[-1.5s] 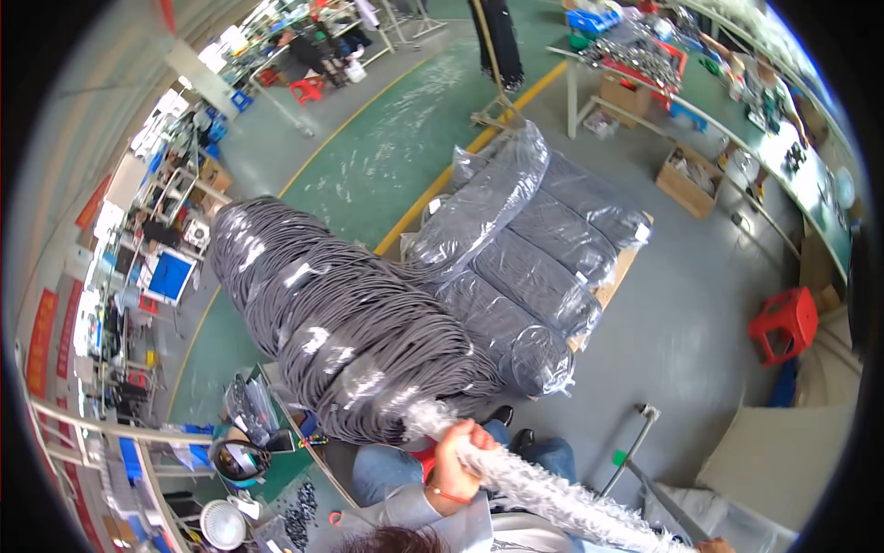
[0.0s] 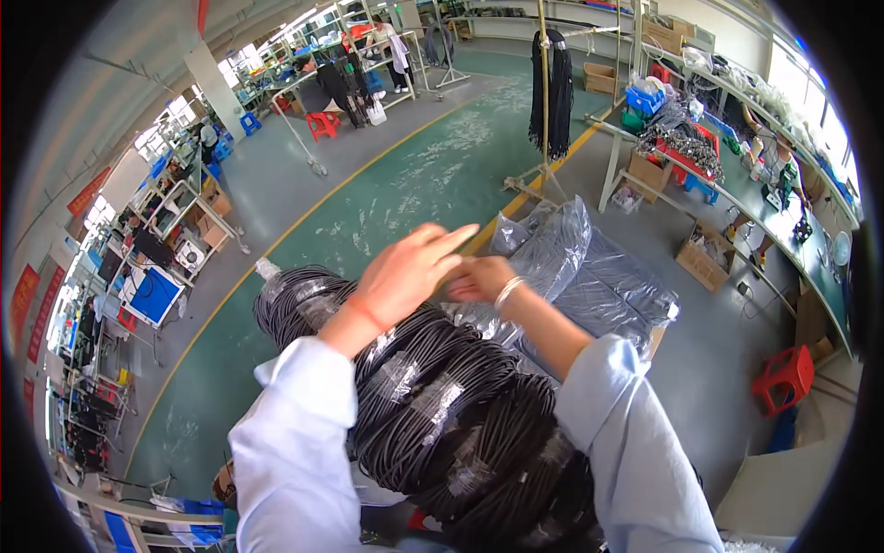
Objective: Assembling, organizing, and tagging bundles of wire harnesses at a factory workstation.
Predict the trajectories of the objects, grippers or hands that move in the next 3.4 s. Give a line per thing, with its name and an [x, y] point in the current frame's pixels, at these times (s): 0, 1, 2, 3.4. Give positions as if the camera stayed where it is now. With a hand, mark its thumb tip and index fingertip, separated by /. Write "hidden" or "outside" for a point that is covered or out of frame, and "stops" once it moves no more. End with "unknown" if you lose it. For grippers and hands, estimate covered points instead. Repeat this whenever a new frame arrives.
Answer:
black wire bundle with tags: hidden hidden [461, 387] [538, 427]
left hand: [450, 273]/[458, 247] [423, 331]/[445, 312] [441, 329]/[435, 330] [445, 322]/[427, 335]
right hand: [466, 264]/[460, 276] [437, 335]/[438, 340] [479, 341]/[483, 361] [546, 347]/[555, 349]

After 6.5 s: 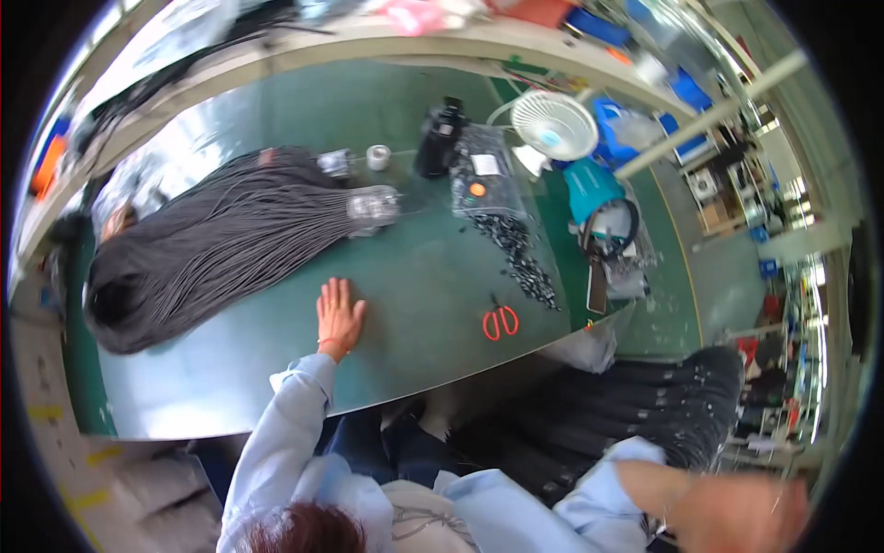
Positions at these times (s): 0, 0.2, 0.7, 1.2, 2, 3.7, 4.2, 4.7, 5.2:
red stool with blue cushion: hidden hidden hidden [422, 389] [421, 414] hidden hidden hidden hidden
clear plastic wrap strip: [373, 207] [373, 207] [373, 207] [373, 207] [373, 207] [373, 207] [373, 207] [373, 207] [380, 267]
left hand: [369, 313]/[354, 285] [380, 304]/[358, 279] [349, 302]/[328, 277] [357, 294]/[333, 269] [371, 305]/[351, 281] [353, 293]/[341, 271] unknown
right hand: [753, 473]/[779, 445] [597, 394]/[592, 386] [465, 356]/[456, 347] [412, 412]/[407, 415] [400, 378]/[410, 361] [556, 328]/[585, 307] [534, 291]/[573, 267] [487, 257]/[508, 222] [375, 240]/[361, 194]

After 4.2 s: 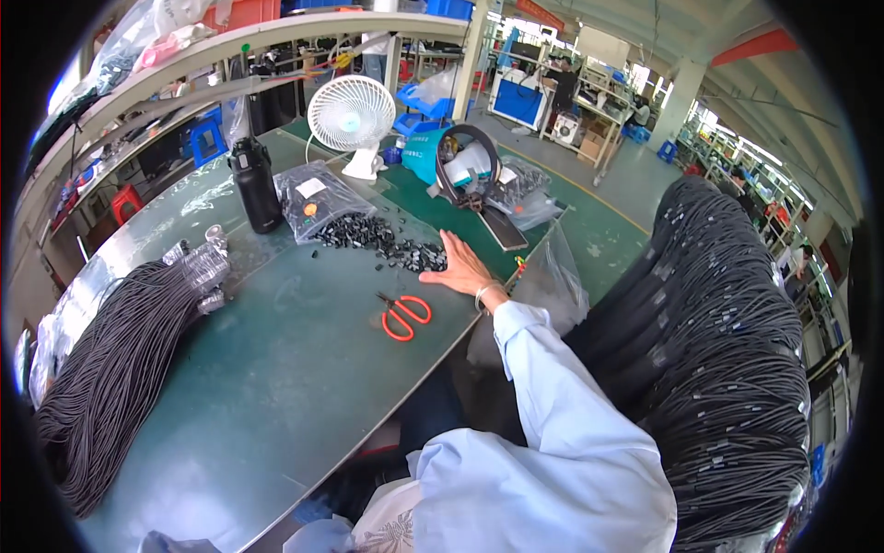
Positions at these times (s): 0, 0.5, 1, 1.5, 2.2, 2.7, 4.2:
long looped black wire bundle: [117, 373] [117, 373] [98, 394] [127, 465] [186, 492] [159, 469] [146, 448]
long looped black wire bundle: hidden hidden [39, 354] [39, 354] [39, 354] [39, 354] [93, 348]
clear plastic wrap strip: [207, 265] [207, 265] [227, 325] [259, 394] hidden hidden [279, 357]
right hand: [423, 278]/[448, 229] [329, 256]/[328, 207] [216, 309]/[185, 266] [277, 415]/[234, 368] [290, 389]/[241, 347] [234, 379]/[192, 344] [218, 309]/[211, 268]

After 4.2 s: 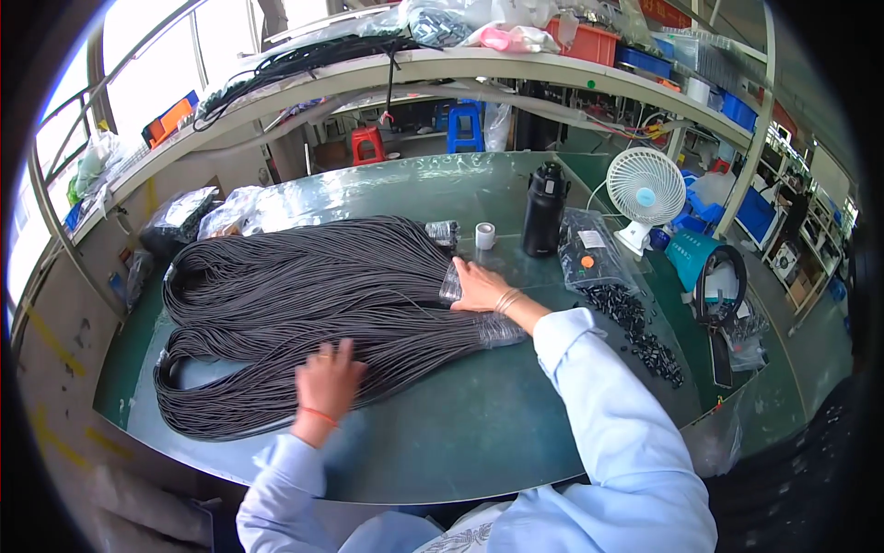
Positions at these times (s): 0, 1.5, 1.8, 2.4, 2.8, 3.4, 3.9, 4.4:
long looped black wire bundle: [304, 366] [333, 384] [334, 396] [336, 401] [332, 394] [328, 396] [321, 394] [318, 396]
red-handled scissors: hidden [616, 402] [602, 393] [586, 394] [583, 391] [574, 391] [541, 389] [491, 324]
left hand: [371, 370]/[353, 335] [493, 401]/[486, 342] [487, 431]/[488, 361] [486, 431]/[480, 366] [486, 431]/[481, 365] [469, 435]/[464, 367] [473, 435]/[455, 360] [471, 432]/[445, 357]
right hand: [460, 305]/[470, 266] [620, 409]/[626, 396] [601, 401]/[605, 392] [566, 404]/[596, 405] [564, 402]/[594, 400] [555, 406]/[580, 402] [521, 403]/[551, 400] [484, 330]/[498, 333]

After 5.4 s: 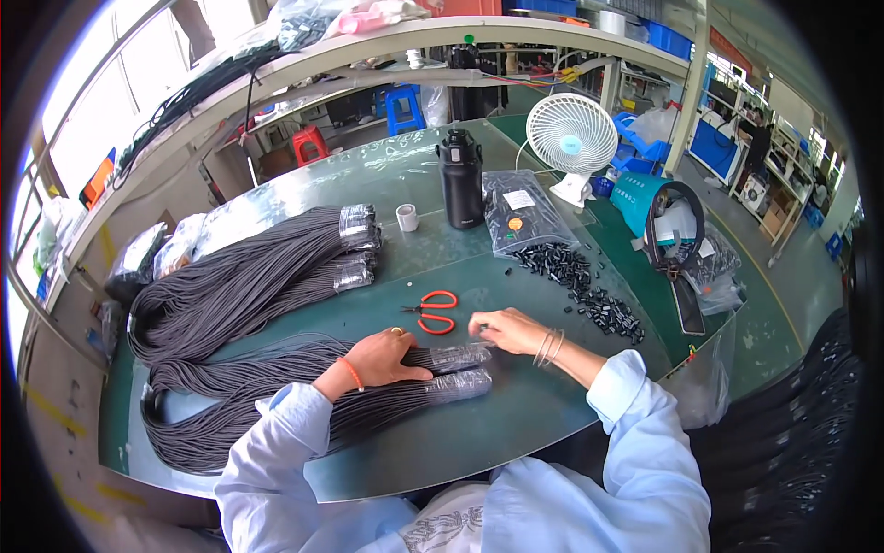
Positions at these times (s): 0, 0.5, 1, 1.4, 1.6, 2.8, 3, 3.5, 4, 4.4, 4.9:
long looped black wire bundle: [262, 394] [263, 388] [248, 387] [264, 395] [250, 395] [206, 388] [240, 392] [259, 372] [264, 384] [290, 372] [283, 374]
clear plastic wrap strip: [463, 362] [478, 363] [476, 302] [395, 301] [413, 295] [444, 353] [444, 337] [406, 302] [497, 354] [596, 328] [557, 364]
left hand: [426, 377]/[409, 350] [427, 368]/[406, 334] [398, 357]/[383, 330] [430, 390]/[417, 360] [383, 359]/[372, 335] [101, 387]/[106, 375] [151, 431]/[143, 433] [259, 373]/[222, 341] [448, 406]/[441, 378] [437, 403]/[441, 375] [434, 388]/[434, 361]
right hand: [481, 337]/[476, 336] [505, 369]/[502, 378] [520, 297]/[517, 308] [426, 322]/[422, 304] [447, 336]/[430, 312] [468, 399]/[457, 359] [468, 376]/[453, 343] [419, 324]/[416, 305] [521, 345]/[520, 338] [625, 314]/[624, 328] [534, 320]/[546, 311]

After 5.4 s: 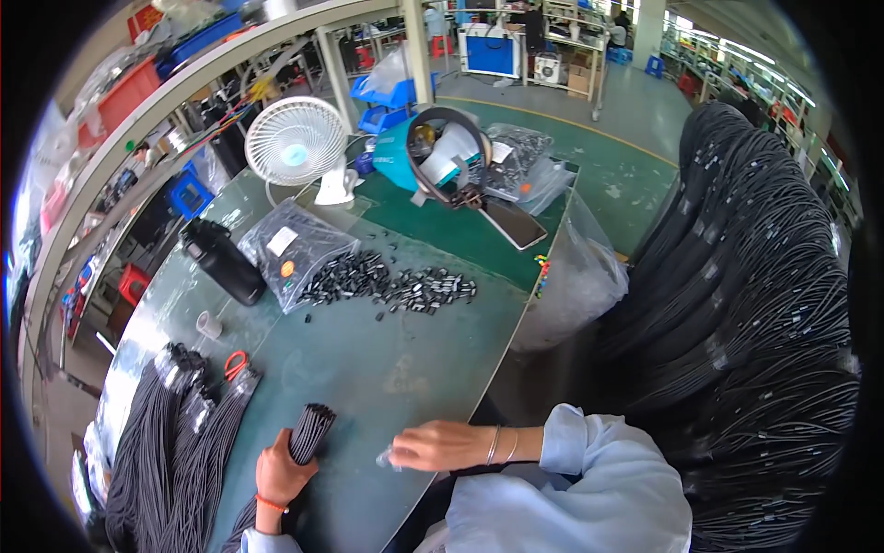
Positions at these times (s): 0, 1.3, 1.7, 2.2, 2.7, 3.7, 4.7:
long looped black wire bundle: [235, 491] [212, 523] outside [248, 546] outside outside [275, 540]
left hand: [313, 459]/[295, 440] [321, 455]/[304, 434] [344, 449]/[329, 426] outside outside outside outside
right hand: [405, 461]/[398, 444] [623, 260]/[621, 256] [347, 410]/[285, 399] [372, 445]/[355, 425] [327, 421]/[334, 401] [237, 521]/[205, 502] outside/[285, 539]

